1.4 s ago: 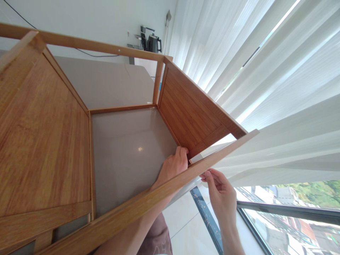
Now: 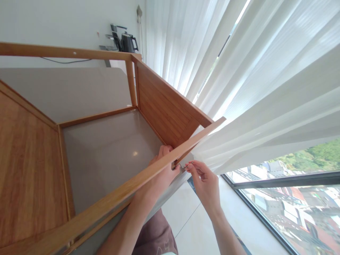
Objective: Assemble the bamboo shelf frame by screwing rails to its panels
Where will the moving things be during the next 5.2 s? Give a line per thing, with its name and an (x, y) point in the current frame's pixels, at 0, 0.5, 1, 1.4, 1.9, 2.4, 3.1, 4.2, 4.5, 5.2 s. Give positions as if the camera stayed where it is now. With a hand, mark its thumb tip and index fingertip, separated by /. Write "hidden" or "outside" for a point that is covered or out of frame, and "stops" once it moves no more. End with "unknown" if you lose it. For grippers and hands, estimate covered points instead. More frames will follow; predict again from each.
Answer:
right hand: (190, 165)/(189, 166) (193, 162)/(190, 163) (194, 166)/(192, 165) (191, 169)/(189, 168) (189, 176)/(184, 171) (192, 162)/(191, 164) (193, 166)/(193, 164) (192, 172)/(189, 167) stops

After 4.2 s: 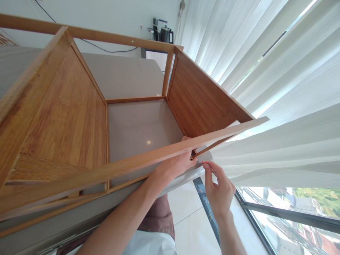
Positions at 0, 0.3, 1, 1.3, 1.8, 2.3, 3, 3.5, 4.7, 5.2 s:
right hand: (208, 167)/(206, 163) (207, 168)/(205, 163) (207, 166)/(205, 162) (208, 167)/(206, 163) (209, 166)/(207, 163) (209, 165)/(208, 162) (209, 159)/(208, 160) (210, 163)/(211, 161) (206, 166)/(203, 162) (211, 160)/(206, 159)

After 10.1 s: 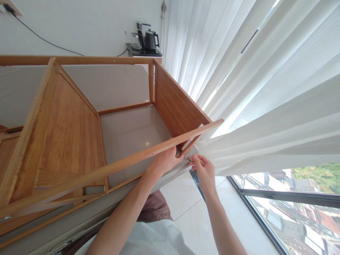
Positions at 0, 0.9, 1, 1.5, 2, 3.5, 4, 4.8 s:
right hand: (195, 155)/(193, 157) (193, 162)/(190, 158) (192, 162)/(189, 158) (194, 158)/(192, 156) (197, 155)/(195, 156) (193, 158)/(191, 157) (194, 153)/(194, 155) (192, 154)/(191, 156)

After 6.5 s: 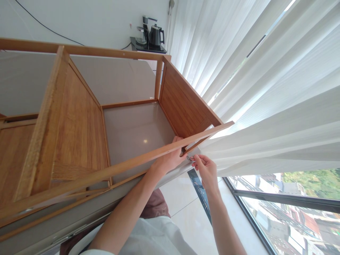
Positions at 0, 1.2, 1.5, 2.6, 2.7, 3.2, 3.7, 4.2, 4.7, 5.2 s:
right hand: (196, 154)/(194, 158) (193, 162)/(191, 158) (196, 158)/(194, 157) (193, 160)/(192, 158) (194, 159)/(192, 158) (197, 154)/(194, 158) (195, 160)/(193, 159) (193, 162)/(191, 159) stops

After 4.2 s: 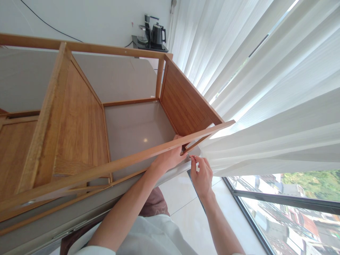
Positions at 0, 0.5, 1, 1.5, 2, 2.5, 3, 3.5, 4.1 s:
right hand: (193, 161)/(191, 158) (193, 160)/(191, 157) (192, 159)/(190, 157) (197, 153)/(193, 156) (196, 160)/(193, 158) (194, 159)/(191, 157) (192, 161)/(189, 158) (193, 160)/(189, 157) (197, 153)/(194, 155)

